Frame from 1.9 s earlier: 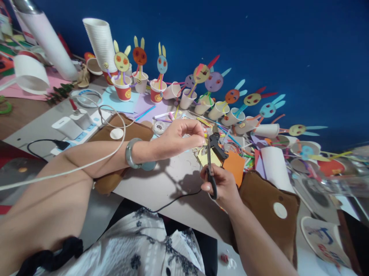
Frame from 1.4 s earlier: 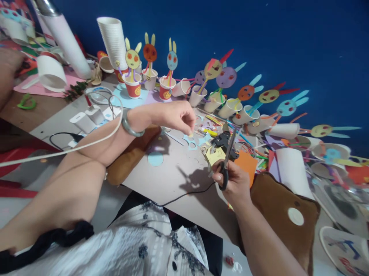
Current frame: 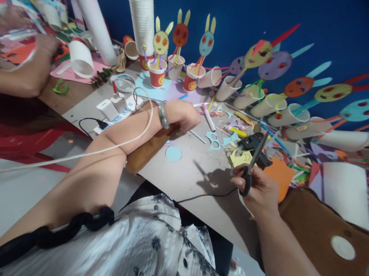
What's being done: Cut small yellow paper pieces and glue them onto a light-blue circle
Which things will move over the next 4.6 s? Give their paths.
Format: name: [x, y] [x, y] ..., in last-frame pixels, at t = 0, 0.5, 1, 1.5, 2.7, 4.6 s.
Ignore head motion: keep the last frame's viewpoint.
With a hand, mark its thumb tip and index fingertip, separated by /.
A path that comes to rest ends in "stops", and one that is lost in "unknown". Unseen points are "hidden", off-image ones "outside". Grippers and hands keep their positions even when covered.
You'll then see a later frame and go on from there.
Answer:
black-handled scissors: [250, 169] [246, 165] [216, 174] [215, 174] [213, 172] [297, 187]
right hand: [227, 174]/[235, 175] [224, 170]/[234, 175] [215, 169]/[227, 177] [213, 172]/[225, 178] [213, 175]/[223, 178] [290, 185]/[309, 189]

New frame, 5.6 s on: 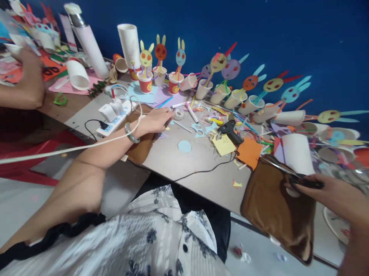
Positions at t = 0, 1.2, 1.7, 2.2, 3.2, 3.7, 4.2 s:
black-handled scissors: [293, 176] hidden hidden [280, 172] stops
left hand: [163, 126]/[169, 123] [168, 125]/[168, 126] [196, 138]/[198, 137] [192, 150]/[193, 152] [193, 139]/[197, 140] [194, 125]/[199, 123] [196, 124]/[200, 122]

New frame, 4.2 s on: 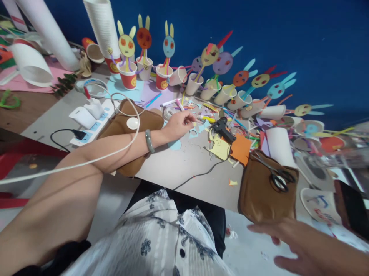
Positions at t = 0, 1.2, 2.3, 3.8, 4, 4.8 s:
small yellow paper piece: hidden hidden hidden [193, 151] [190, 145] [189, 143]
left hand: [190, 125]/[194, 122] [191, 121]/[193, 120] [190, 123]/[193, 120] [188, 148]/[195, 148] [186, 144]/[193, 143] [187, 141]/[192, 140]
right hand: [272, 235]/[259, 216] [204, 127]/[204, 131] [204, 124]/[202, 124] [288, 194]/[280, 192] [235, 169]/[230, 166] [227, 145]/[226, 146]

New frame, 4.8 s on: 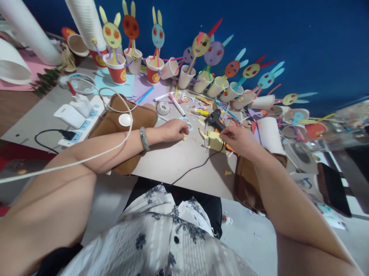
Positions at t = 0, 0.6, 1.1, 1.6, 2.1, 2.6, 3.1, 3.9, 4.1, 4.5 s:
left hand: [182, 135]/[187, 135] [181, 136]/[186, 134] [181, 136]/[186, 135] [183, 140]/[189, 137] [179, 135]/[185, 133] [177, 130]/[183, 127] [187, 140]/[188, 133] [180, 141]/[177, 145] [178, 148]/[179, 150] [177, 147]/[181, 147]
right hand: [221, 137]/[220, 138] [227, 171]/[228, 174] [230, 183]/[233, 189] [246, 221]/[248, 229] [182, 155]/[178, 152] [185, 141]/[185, 137] [186, 136]/[189, 139] [188, 142]/[190, 146] stops

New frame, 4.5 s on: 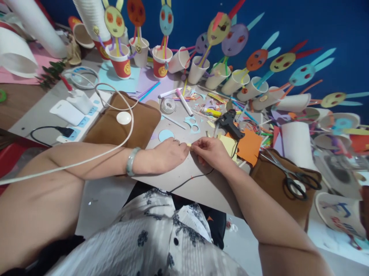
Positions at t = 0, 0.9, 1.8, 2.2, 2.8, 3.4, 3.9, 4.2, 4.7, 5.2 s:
yellow marker: [213, 112] [213, 112] [213, 112] [213, 112] [213, 112] [219, 105] [233, 111] [237, 109] [232, 107] [231, 106]
right hand: [191, 147]/[194, 150] [197, 148]/[197, 150] [200, 156]/[194, 151] [200, 156]/[194, 152] [224, 120]/[223, 118] [215, 110]/[219, 106] [224, 114]/[230, 110] [228, 113]/[235, 106] [225, 104]/[230, 104] [225, 105]/[225, 103]

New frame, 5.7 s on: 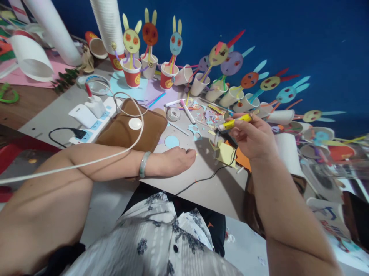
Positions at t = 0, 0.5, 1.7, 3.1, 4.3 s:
yellow marker: [235, 122] [211, 145] [207, 150] [205, 149] [203, 152]
right hand: [231, 120]/[233, 116] [206, 148]/[207, 144] [201, 153]/[201, 147] [200, 153]/[200, 150] [198, 157]/[196, 155]

